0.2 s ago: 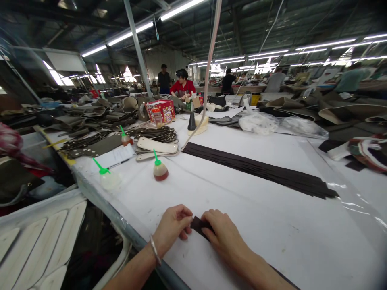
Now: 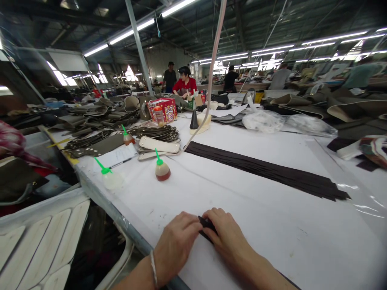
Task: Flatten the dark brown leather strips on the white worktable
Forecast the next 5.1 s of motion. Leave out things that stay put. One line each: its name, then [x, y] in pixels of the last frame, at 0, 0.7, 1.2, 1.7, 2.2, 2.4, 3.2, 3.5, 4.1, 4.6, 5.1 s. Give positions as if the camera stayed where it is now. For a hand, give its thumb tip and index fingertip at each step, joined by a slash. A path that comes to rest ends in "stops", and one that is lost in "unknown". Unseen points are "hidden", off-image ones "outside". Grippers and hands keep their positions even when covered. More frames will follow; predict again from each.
dark brown leather strip: [209, 230] hidden hidden [198, 226] [202, 230] [202, 230] [201, 229] [200, 228] [198, 229] [207, 236] [210, 238]

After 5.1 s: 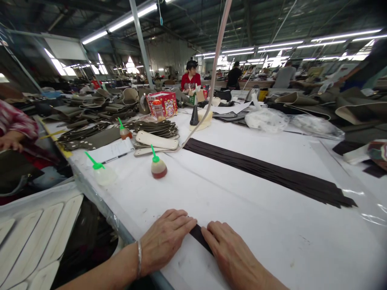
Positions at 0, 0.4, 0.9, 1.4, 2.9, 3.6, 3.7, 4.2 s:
dark brown leather strip: [206, 243] [207, 246] [220, 257] [238, 271] outside outside outside outside
left hand: [184, 232]/[198, 224] [187, 233]/[201, 227] [191, 238]/[206, 231] [186, 236]/[208, 236] outside outside outside outside
right hand: [217, 242]/[204, 240] [219, 246]/[206, 243] [232, 262]/[218, 255] [258, 286]/[243, 277] outside outside outside outside

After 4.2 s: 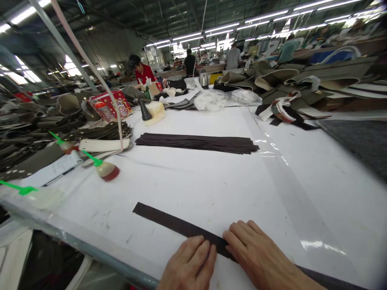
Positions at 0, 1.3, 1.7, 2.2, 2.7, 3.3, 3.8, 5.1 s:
dark brown leather strip: [223, 246] [218, 246] [229, 249] [234, 251] [241, 254] [247, 257] [251, 259] [278, 273]
left hand: [205, 259]/[216, 249] [192, 249]/[203, 232] [191, 250]/[210, 237] [189, 245]/[214, 238] [199, 249]/[217, 240] [209, 249]/[234, 242] [226, 263]/[237, 245] [257, 276]/[272, 261]
right hand: [236, 243]/[230, 251] [232, 249]/[225, 254] [241, 252]/[233, 255] [254, 260]/[245, 260] [267, 266]/[257, 265] [287, 276]/[271, 270] [303, 286]/[281, 271] outside

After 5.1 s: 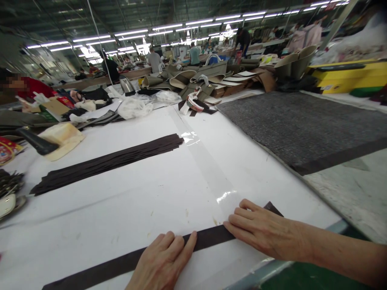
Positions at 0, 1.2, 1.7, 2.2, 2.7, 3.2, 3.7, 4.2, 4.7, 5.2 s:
dark brown leather strip: [198, 240] [197, 243] [177, 248] [164, 243] [143, 242] [138, 241] [142, 240] [143, 241] [149, 240] [149, 240]
left hand: [185, 257]/[196, 233] [189, 252]/[190, 230] outside/[98, 263] [97, 281]/[101, 249] [113, 249]/[124, 226] [174, 248]/[189, 228] [174, 247]/[194, 226] [176, 246]/[203, 222] [185, 244]/[212, 225] [188, 244]/[213, 226]
right hand: [240, 232]/[226, 230] [252, 232]/[230, 231] unknown

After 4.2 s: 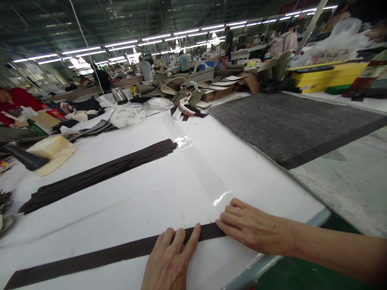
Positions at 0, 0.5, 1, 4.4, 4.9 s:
left hand: [174, 251]/[198, 224] [183, 248]/[208, 225] [185, 247]/[208, 226] unknown
right hand: [229, 229]/[219, 227] [246, 226]/[234, 226] [244, 225]/[222, 223] unknown

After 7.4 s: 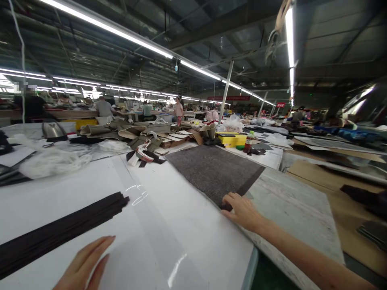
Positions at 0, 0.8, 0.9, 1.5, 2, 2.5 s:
left hand: [106, 257]/[114, 239] [193, 238]/[202, 228] [197, 236]/[207, 227] [216, 228]/[226, 217] [218, 227]/[225, 213] [220, 229]/[226, 215]
right hand: [224, 210]/[225, 205] [227, 206]/[226, 207] [227, 206]/[224, 205] [233, 204]/[226, 205] [232, 208]/[226, 205] [231, 204]/[227, 207]

